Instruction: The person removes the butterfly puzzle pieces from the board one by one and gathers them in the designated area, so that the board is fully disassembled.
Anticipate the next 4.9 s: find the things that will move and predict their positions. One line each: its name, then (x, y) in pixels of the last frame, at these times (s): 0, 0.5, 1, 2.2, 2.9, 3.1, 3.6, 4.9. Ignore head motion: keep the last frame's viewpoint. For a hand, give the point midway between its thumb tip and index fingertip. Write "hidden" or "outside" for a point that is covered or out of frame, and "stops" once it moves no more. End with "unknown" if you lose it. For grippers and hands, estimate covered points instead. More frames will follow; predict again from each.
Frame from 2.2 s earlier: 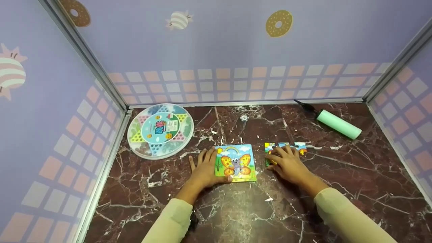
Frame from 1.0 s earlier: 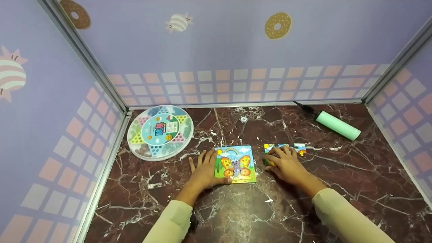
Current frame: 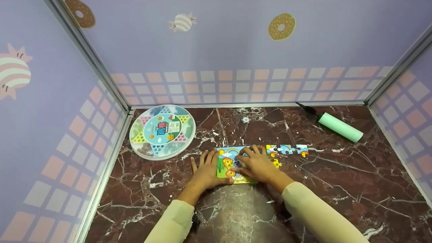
puzzle piece with purple butterfly face: (237, 163) hidden hidden (236, 165) (236, 165) (236, 165) (237, 165) (266, 163)
right hand: (233, 162) (228, 162) (227, 162) (227, 162) (227, 162) (227, 162) (230, 164) (261, 162)

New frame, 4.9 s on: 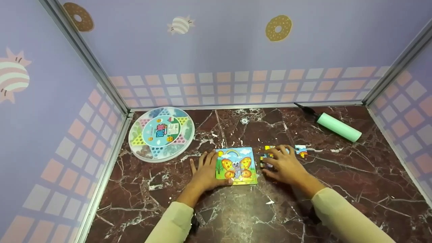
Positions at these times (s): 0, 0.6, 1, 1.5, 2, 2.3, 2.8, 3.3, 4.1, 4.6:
puzzle piece with purple butterfly face: (265, 164) (286, 164) stops
right hand: (260, 163) (280, 163) (283, 165) (282, 164) (281, 164) (279, 163) (267, 161) (251, 162) (240, 164) (239, 163)

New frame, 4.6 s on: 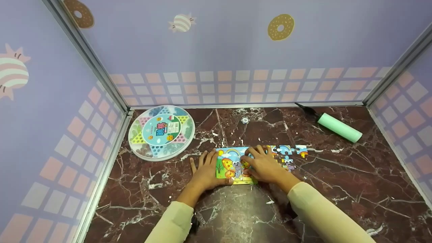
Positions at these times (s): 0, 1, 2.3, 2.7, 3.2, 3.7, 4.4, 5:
puzzle piece with yellow spotted wing: (246, 165) (246, 165) (246, 165) (246, 165) (251, 163) (261, 163) (288, 162) (306, 164)
right hand: (239, 163) (238, 163) (239, 164) (241, 162) (246, 162) (257, 162) (282, 161) (299, 163)

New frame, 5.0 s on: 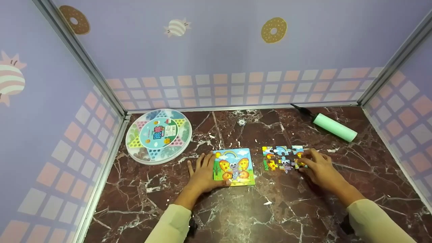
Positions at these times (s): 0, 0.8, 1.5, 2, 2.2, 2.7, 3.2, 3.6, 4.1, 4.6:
right hand: (295, 163) (297, 164) (294, 164) (273, 161) (264, 161) (238, 166) (221, 173) (217, 173) (219, 177) (221, 175)

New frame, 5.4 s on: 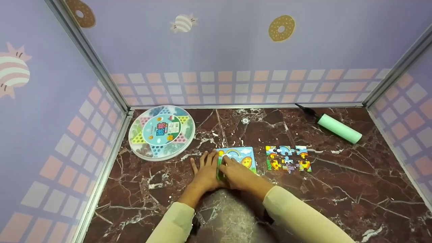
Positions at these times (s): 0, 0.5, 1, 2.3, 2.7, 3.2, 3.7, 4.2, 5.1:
green corner puzzle piece with orange wing: (221, 176) (221, 176) (220, 177) (221, 176) (227, 176) (247, 175) (263, 176) (272, 181) (273, 181)
right hand: (219, 174) (219, 171) (218, 172) (220, 173) (226, 174) (243, 173) (259, 176) (269, 181) (270, 181)

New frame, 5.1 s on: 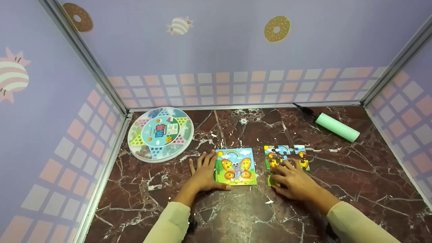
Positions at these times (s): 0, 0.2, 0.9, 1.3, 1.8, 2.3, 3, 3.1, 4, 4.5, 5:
right hand: (269, 181) (268, 181) (250, 173) (236, 171) (229, 174) (229, 175) (230, 174) (229, 174) (229, 175) (227, 175) (239, 171)

